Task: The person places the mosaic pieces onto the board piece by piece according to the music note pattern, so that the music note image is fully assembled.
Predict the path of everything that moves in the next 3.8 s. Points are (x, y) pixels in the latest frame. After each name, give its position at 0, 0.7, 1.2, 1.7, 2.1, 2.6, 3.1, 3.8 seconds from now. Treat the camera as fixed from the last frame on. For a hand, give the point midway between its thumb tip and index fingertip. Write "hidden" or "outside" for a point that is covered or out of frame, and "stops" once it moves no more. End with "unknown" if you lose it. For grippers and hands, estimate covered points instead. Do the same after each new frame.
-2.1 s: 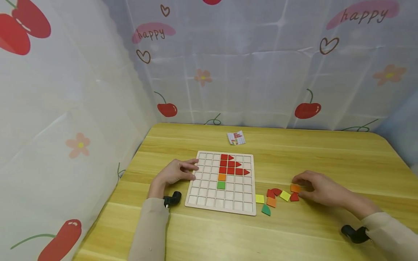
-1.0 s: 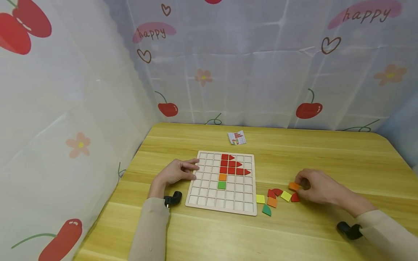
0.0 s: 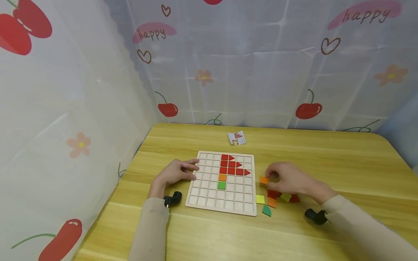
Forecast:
orange square tile: (265, 181) (239, 187) (226, 193) (221, 195) stops
right hand: (270, 182) (246, 188) (233, 194) (229, 196) (229, 194) (236, 193) (251, 189) (276, 191)

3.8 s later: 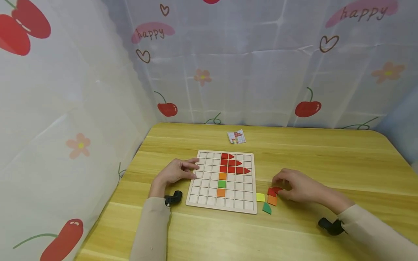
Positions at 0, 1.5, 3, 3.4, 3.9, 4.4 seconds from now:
red quarter-circle tile: hidden (306, 199) (298, 197) (298, 197) (291, 194) (270, 192)
right hand: (276, 189) (300, 190) (297, 200) (297, 200) (289, 196) (270, 195)

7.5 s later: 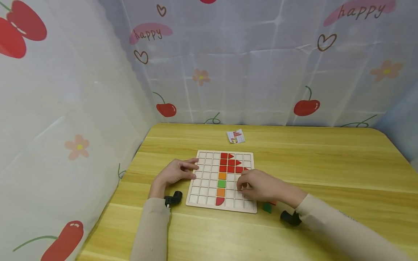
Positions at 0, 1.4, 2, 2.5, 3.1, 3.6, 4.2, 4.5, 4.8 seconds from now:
yellow square tile: hidden (285, 193) (287, 196) (276, 192) (252, 192) (232, 193) (215, 200) stops
right hand: (243, 192) (288, 197) (291, 199) (283, 194) (259, 193) (241, 195) (222, 202) stops

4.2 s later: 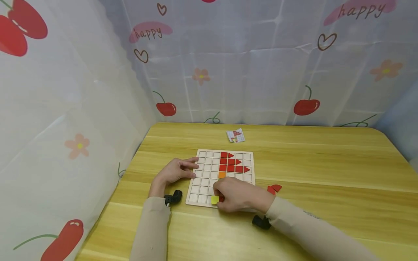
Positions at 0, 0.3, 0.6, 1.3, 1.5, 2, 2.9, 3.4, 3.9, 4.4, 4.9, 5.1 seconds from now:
yellow square tile: (261, 195) (261, 195) (261, 195) (261, 195) (261, 195) (261, 195) (261, 195) (261, 195) (259, 195) (258, 190) (238, 186) (227, 187)
right hand: (223, 201) (221, 201) (219, 200) (218, 200) (221, 201) (235, 194) (265, 192) (263, 196) (264, 196) (260, 191) (240, 189) (228, 189)

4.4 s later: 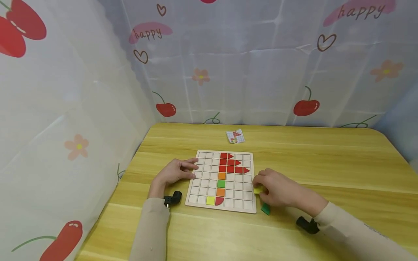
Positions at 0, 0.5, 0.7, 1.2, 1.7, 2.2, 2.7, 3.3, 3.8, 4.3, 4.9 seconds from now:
yellow square tile: (258, 191) (238, 187) (226, 188) (213, 191) stops
right hand: (260, 192) (239, 190) (228, 190) (215, 193) (214, 193) (217, 191) (226, 193) (245, 189) (266, 184) (275, 189) (272, 194)

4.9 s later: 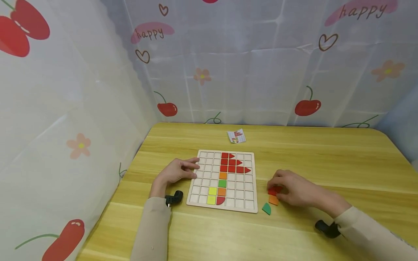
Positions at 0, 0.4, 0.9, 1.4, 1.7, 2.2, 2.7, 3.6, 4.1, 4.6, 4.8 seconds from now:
orange square tile: (274, 200) (274, 201) (269, 196) (255, 192) (241, 187) (221, 186) (208, 190) (204, 190) stops
right hand: (274, 193) (276, 198) (272, 197) (257, 192) (244, 188) (225, 187) (212, 191) (210, 191) (219, 187) (241, 185) (251, 183)

